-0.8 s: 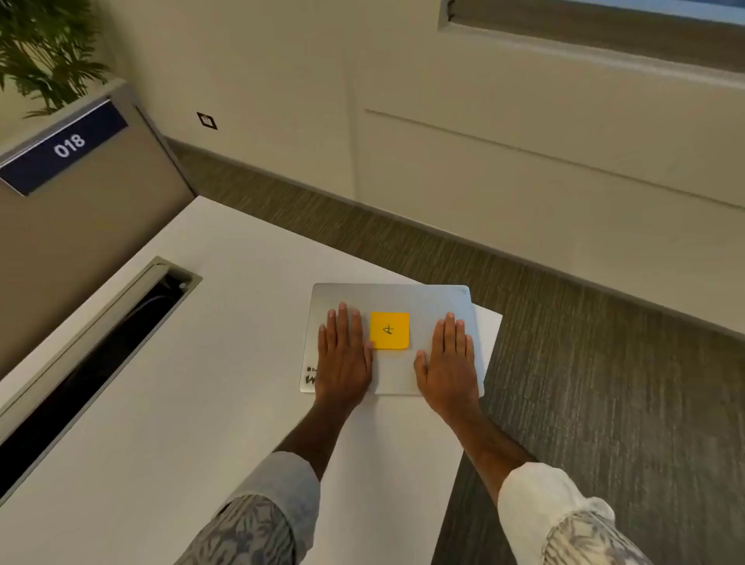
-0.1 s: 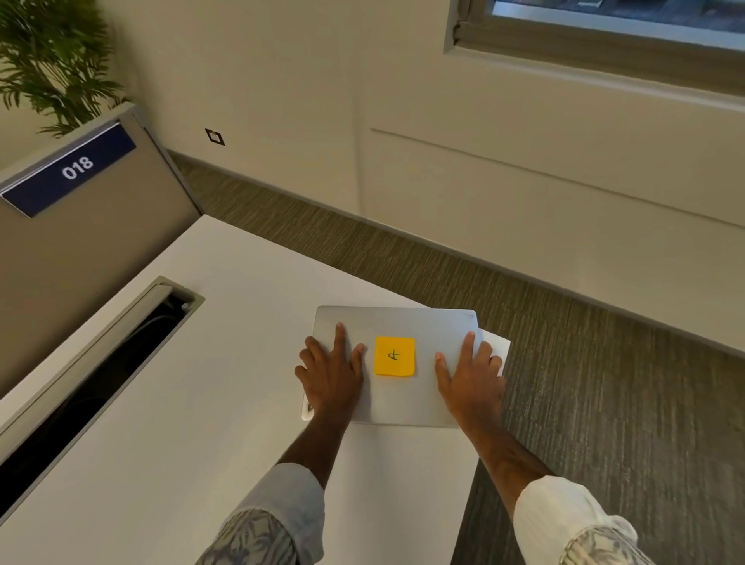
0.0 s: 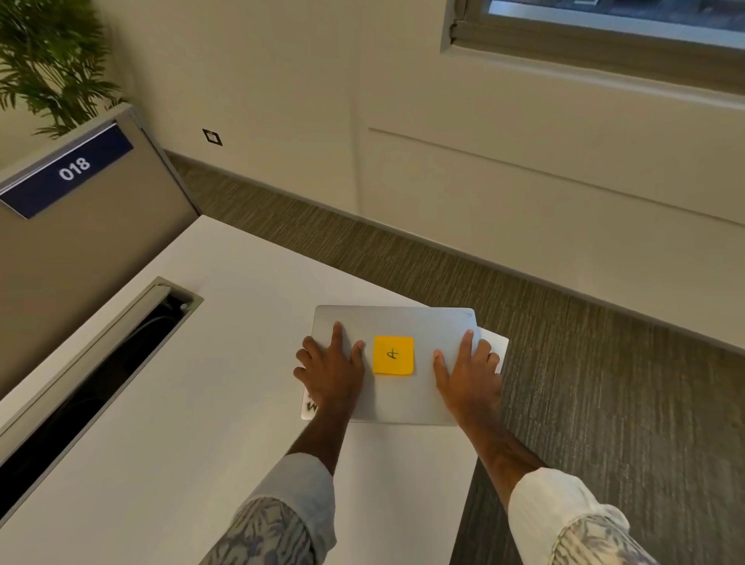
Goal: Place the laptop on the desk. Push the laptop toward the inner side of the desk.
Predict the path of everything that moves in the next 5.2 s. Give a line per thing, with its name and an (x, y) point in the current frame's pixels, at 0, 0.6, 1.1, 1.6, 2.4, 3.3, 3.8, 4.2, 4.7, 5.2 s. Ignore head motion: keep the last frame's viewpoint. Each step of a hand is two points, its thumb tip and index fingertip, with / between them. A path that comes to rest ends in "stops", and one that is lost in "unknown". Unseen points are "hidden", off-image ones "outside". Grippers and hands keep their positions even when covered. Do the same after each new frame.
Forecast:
silver laptop with yellow sticky note: (396, 362) (401, 367) (394, 369) (352, 383) (203, 450) outside outside outside outside outside
left hand: (359, 345)/(334, 331) (364, 341)/(330, 317) (352, 345)/(319, 321) (304, 364)/(267, 341) (127, 457)/(73, 444) outside outside outside outside outside
right hand: (438, 353)/(471, 338) (443, 353)/(482, 332) (438, 350)/(477, 324) (396, 357)/(435, 324) (242, 408)/(284, 353) (41, 564)/(96, 474) outside/(96, 521) outside/(120, 536) outside/(124, 543) outside/(112, 541)

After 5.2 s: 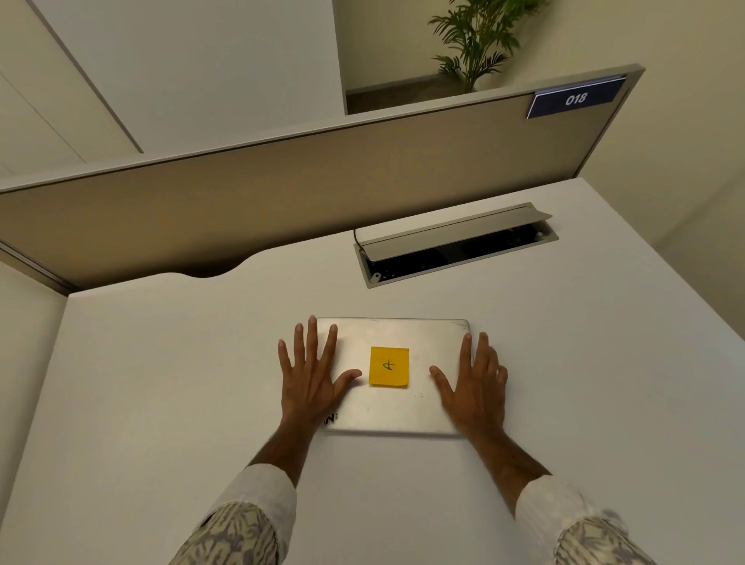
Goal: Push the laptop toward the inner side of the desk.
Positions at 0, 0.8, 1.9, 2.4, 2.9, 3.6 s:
silver laptop with yellow sticky note: (391, 374) (391, 374) (384, 370) (376, 373) (378, 379) (382, 380)
left hand: (356, 370)/(328, 326) (340, 363)/(310, 360) (342, 345)/(302, 355) (322, 364)/(284, 363) (324, 373)/(290, 375) (324, 373)/(283, 367)
right hand: (437, 366)/(473, 338) (432, 370)/(468, 351) (417, 351)/(467, 326) (405, 345)/(446, 310) (411, 354)/(448, 324) (416, 359)/(452, 331)

